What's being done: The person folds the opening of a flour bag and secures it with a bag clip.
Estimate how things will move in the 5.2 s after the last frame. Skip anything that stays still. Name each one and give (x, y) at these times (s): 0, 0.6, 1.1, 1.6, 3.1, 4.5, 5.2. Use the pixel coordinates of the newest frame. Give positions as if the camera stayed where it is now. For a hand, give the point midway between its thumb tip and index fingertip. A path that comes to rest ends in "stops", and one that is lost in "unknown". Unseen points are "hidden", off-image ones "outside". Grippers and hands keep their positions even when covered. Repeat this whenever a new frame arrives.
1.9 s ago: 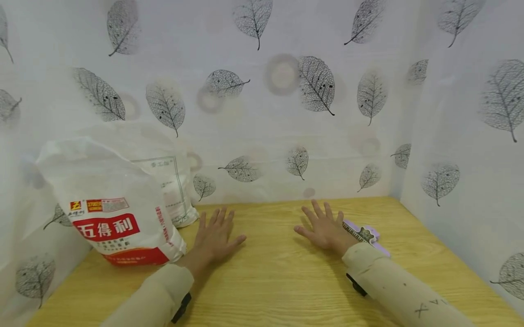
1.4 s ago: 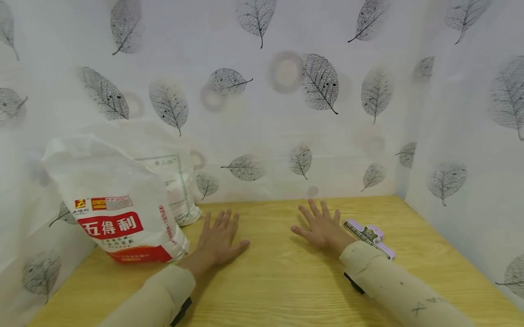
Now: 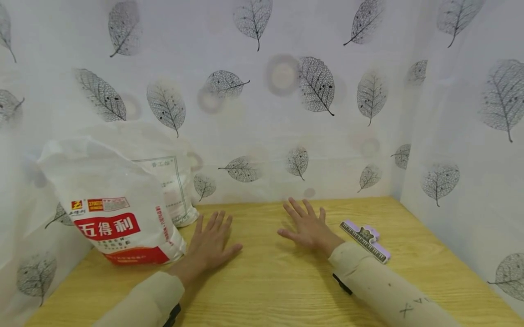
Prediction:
left hand: (235, 231) (233, 231) (229, 234) (224, 229) (218, 230) (205, 240) (186, 235)

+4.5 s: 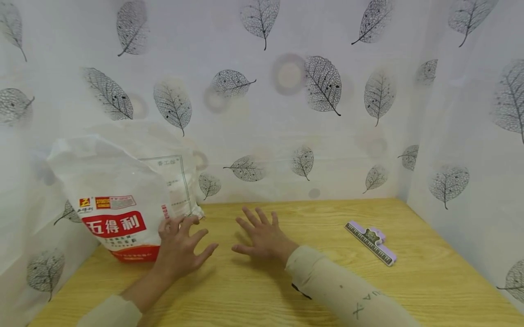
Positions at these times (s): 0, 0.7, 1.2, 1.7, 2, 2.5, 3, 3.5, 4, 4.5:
left hand: (211, 239) (192, 234) (180, 235) (176, 234) (170, 235) (159, 236) (142, 234) (126, 233) (100, 229) (117, 236)

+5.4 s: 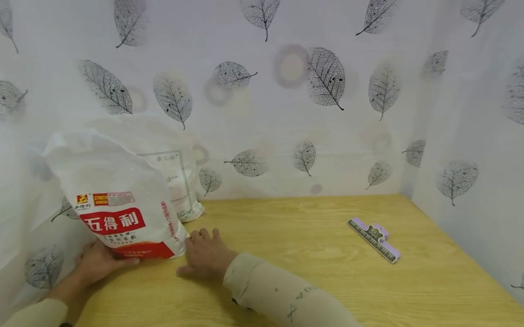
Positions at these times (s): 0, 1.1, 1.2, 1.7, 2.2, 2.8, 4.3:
white flour bag with red label: (120, 197) (128, 194) (129, 194) (135, 196) (140, 195) (146, 194) (164, 191)
left hand: (126, 243) (136, 242) (137, 243) (141, 247) (146, 246) (154, 244) (171, 243)
right hand: (182, 259) (183, 258) (184, 257) (191, 252) (197, 251) (204, 249) (220, 245)

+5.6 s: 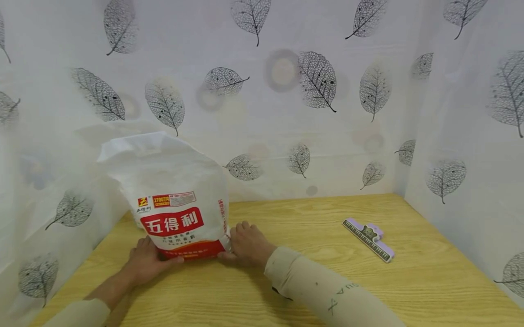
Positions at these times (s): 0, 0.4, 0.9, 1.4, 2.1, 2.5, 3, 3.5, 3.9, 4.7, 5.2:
white flour bag with red label: (170, 196) (174, 195) (177, 195) (181, 194) (187, 193) (190, 193) (194, 192) (198, 191) (202, 189) (210, 189) (214, 189)
left hand: (176, 246) (179, 244) (182, 244) (180, 248) (185, 247) (188, 246) (191, 245) (196, 243) (199, 243) (205, 243) (208, 242)
right hand: (226, 248) (228, 248) (232, 248) (237, 248) (241, 246) (244, 246) (247, 245) (251, 245) (254, 244) (260, 243) (264, 243)

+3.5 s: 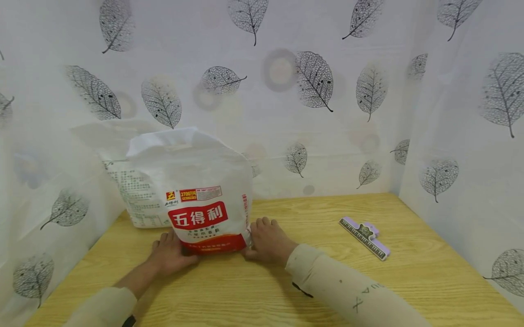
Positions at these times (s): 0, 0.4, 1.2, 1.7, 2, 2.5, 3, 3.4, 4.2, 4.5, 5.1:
white flour bag with red label: (196, 190) (200, 189) (207, 189) (211, 188) (213, 188) (217, 187) (221, 187) (224, 186) (230, 186) (232, 186) (238, 185)
left hand: (193, 242) (196, 243) (202, 242) (205, 241) (207, 241) (209, 241) (213, 240) (216, 240) (220, 240) (226, 238) (233, 235)
right hand: (248, 243) (251, 242) (257, 242) (262, 242) (263, 242) (266, 241) (269, 240) (271, 240) (274, 238) (276, 239) (281, 238)

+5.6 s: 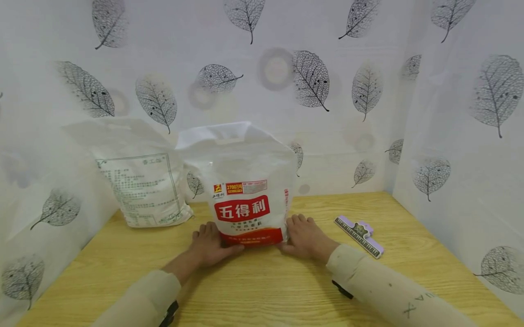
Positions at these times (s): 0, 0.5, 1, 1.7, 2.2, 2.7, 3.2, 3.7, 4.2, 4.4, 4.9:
white flour bag with red label: (240, 184) (245, 183) (250, 184) stops
left hand: (233, 234) (237, 235) (240, 235) (240, 236) (241, 237) (234, 224) (227, 211) (214, 191) (200, 161) (198, 143) (235, 131)
right hand: (281, 237) (287, 238) (290, 237) (289, 236) (292, 238) (298, 227) (298, 209) (300, 193) (298, 175) (299, 168) (296, 159)

